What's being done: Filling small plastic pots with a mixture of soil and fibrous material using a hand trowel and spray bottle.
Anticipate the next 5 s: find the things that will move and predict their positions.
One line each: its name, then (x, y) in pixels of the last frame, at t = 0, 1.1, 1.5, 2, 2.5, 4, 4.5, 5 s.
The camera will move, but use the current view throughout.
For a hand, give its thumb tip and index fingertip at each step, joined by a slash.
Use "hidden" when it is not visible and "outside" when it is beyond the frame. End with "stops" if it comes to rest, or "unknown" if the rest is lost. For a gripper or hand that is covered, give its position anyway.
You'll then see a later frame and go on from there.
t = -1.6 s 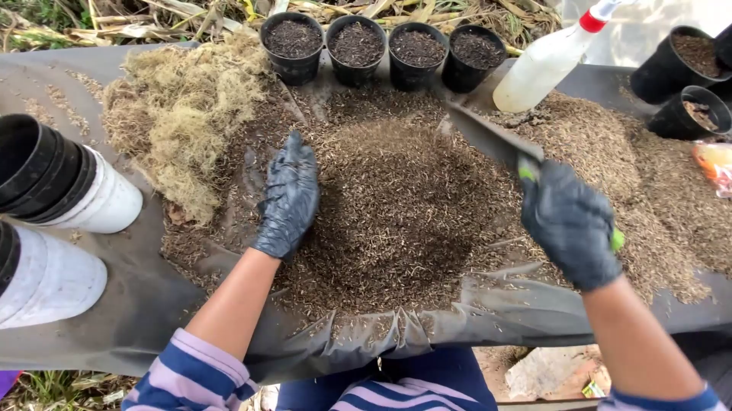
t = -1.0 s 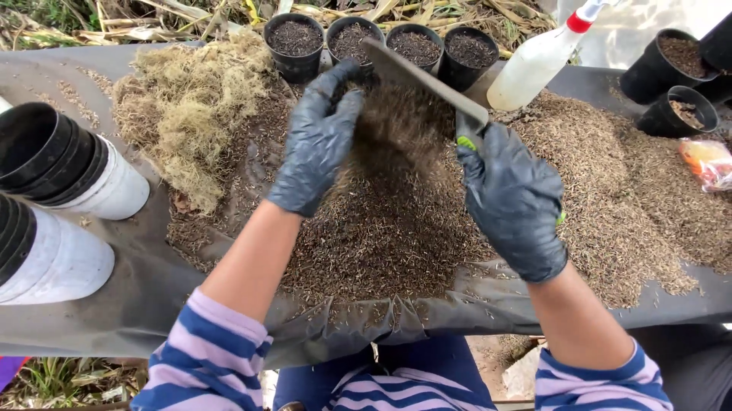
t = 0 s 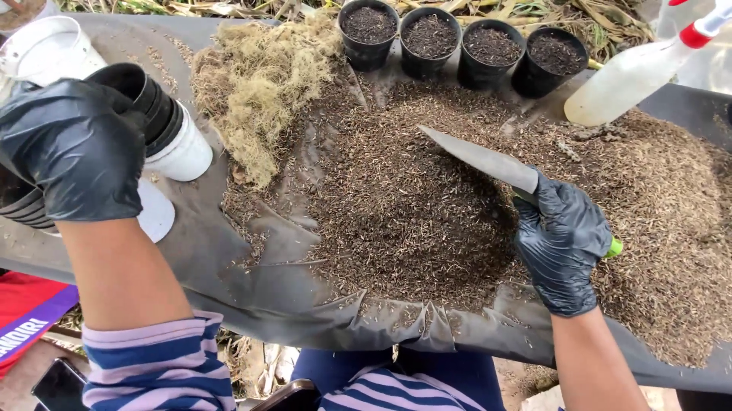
hand trowel with grey and green handle: (517, 180) (528, 175) (469, 250) (392, 231) (380, 233) (498, 98) (488, 184) (591, 170)
small black plastic pot: (117, 91) (308, 138) (323, 127) (286, 79) (264, 84) (335, 99) (337, 104) (356, 113)
left hand: (141, 103)/(132, 86) (297, 129)/(264, 99) (347, 139)/(315, 118) (320, 95)/(225, 37) (322, 97)/(226, 61) (362, 116)/(311, 83) (364, 118)/(316, 86) (382, 146)/(329, 74)
right hand: (522, 186)/(534, 180) (540, 190)/(553, 186) (477, 271)/(498, 269) (406, 243)/(423, 265) (400, 260)/(396, 244) (522, 119)/(514, 116) (523, 189)/(532, 195) (634, 181)/(620, 155)

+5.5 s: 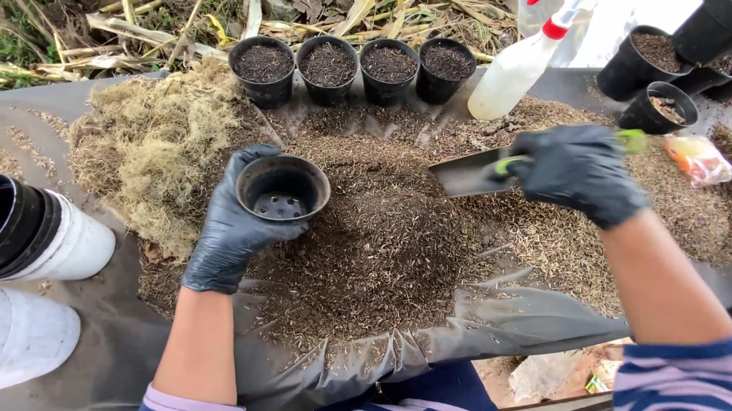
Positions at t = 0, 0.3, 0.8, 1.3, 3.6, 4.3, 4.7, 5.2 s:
hand trowel with grey and green handle: (501, 170) (445, 185) (467, 187) (497, 154) (364, 161) (407, 132) (461, 136) (469, 158)
small black plastic pot: (282, 191) (300, 193) (305, 193) (319, 188) (340, 211) (337, 208) (348, 197) (350, 198)
left hand: (305, 220)/(275, 153) (318, 231)/(286, 150) (325, 229)/(285, 145) (347, 218)/(305, 155) (351, 248)/(335, 167) (352, 244)/(334, 168) (369, 225)/(339, 163) (353, 234)/(307, 142)
right hand: (509, 161)/(515, 163) (454, 180)/(450, 183) (481, 190)/(485, 172) (527, 148)/(531, 137) (435, 130)/(445, 80) (499, 86)/(462, 75) (511, 147)/(522, 123) (490, 175)/(491, 164)

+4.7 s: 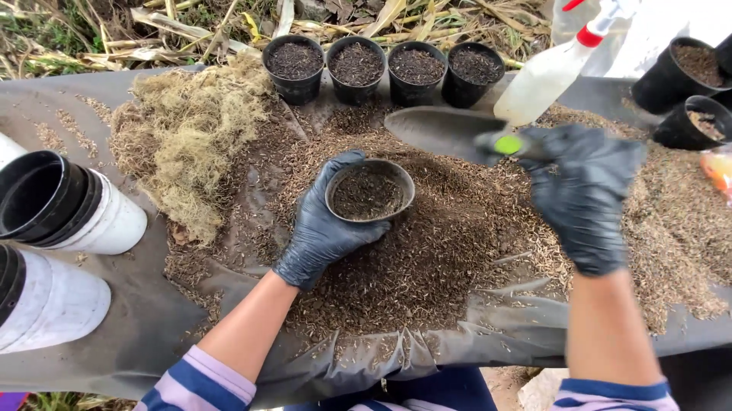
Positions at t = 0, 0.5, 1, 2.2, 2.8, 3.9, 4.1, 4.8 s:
hand trowel with grey and green handle: (486, 139) (492, 162) stops
small tuft of pale fiber: hidden hidden hidden (362, 123) (367, 174) (364, 207) (368, 206) (362, 202)
left hand: (388, 221)/(363, 159) (372, 229)/(334, 137) (235, 123)/(213, 115) (354, 132)/(347, 119) (370, 255)/(356, 132) (377, 238)/(378, 155) (376, 241)/(379, 151) (376, 241)/(381, 158)
right hand: (537, 153)/(549, 130) (512, 181)/(514, 171) (514, 153)/(522, 154) (354, 151)/(348, 95) (364, 181)/(361, 164) (359, 202)/(370, 198) (344, 189)/(354, 185) (354, 184)/(359, 178)

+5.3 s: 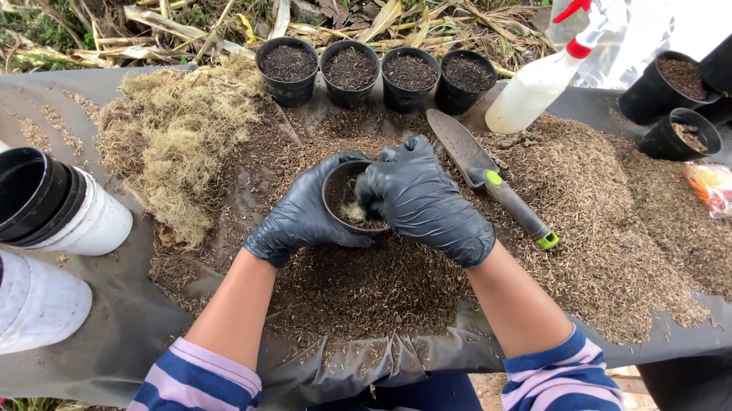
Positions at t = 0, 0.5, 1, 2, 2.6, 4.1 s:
hand trowel with grey and green handle: (486, 171) (480, 172) (459, 151) (477, 146) (465, 160) (465, 308)
small black plastic pot: (358, 198) (262, 128) (209, 120) (227, 122) (225, 123) (210, 126)
small tuft of pale fiber: (353, 211) (270, 133) (223, 125) (240, 125) (238, 127) (224, 127)
left hand: (370, 240)/(369, 156) (336, 174)/(297, 95) (300, 160)/(241, 93) (275, 142)/(185, 107) (278, 140)/(177, 108) (260, 126)/(173, 109)
right hand: (350, 178)/(352, 171) (478, 167)/(499, 158) (471, 171)/(477, 148) (493, 164)/(498, 149) (485, 186)/(485, 172) (496, 300)/(483, 280)

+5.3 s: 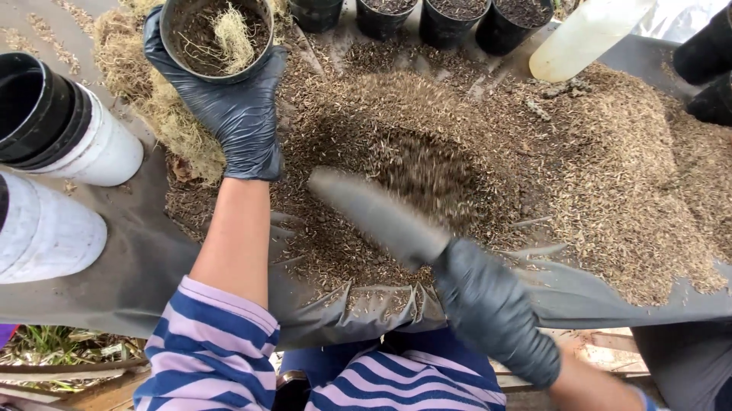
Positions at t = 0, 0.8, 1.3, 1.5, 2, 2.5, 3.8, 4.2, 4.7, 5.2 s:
hand trowel with grey and green handle: (423, 242) (392, 214) (327, 212) (345, 184) (519, 181) (596, 207) (533, 137) (509, 80) (368, 56) (464, 36)
small black plastic pot: (217, 34) (204, 24) (205, 21) (209, 23) (244, 28) (285, 114) (269, 109) (255, 105) (245, 105) (258, 102)
small tuft of pale fiber: (232, 38) (221, 32) (221, 29) (224, 33) (261, 35) (299, 121) (284, 114) (270, 108) (258, 108) (269, 106)
left hand: (275, 43)/(169, 9) (267, 41)/(155, 8) (269, 37)/(152, 4) (271, 43)/(155, 5) (298, 46)/(202, 0) (331, 138)/(244, 87) (321, 123)/(228, 84) (310, 118)/(206, 85) (300, 117)/(196, 84) (310, 117)/(212, 78)
right hand: (439, 241)/(455, 222) (423, 223)/(436, 198) (346, 240)/(337, 239) (398, 212)/(383, 190) (515, 220)/(511, 196) (580, 236)/(587, 225) (539, 149)/(531, 166) (509, 103)/(514, 107) (392, 57)/(371, 68) (493, 43)/(476, 47)

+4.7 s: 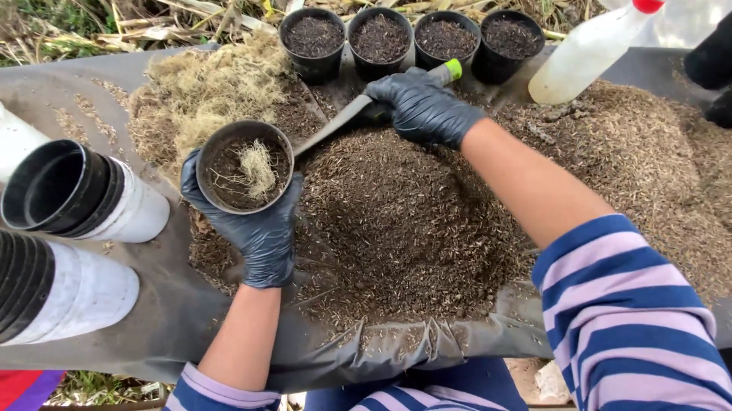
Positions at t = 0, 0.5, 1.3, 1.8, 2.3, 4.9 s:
hand trowel with grey and green handle: (360, 106) (449, 78) (513, 112) (568, 261) (519, 306) (512, 233)
small black plastic pot: (245, 168) (256, 164) (266, 167) (276, 171) (272, 170) (269, 167)
small tuft of pale fiber: (256, 169) (266, 166) (274, 170) (286, 174) stops
left hand: (295, 172)/(201, 156) (304, 171)/(215, 149) (310, 178)/(228, 151) (320, 182)/(244, 152) (316, 181)/(239, 153) (313, 181)/(237, 147)
right hand: (382, 104)/(364, 116) (478, 81)/(462, 86) (515, 127)/(527, 103) (580, 266)/(578, 252) (557, 286)/(514, 281) (517, 265)/(515, 246)

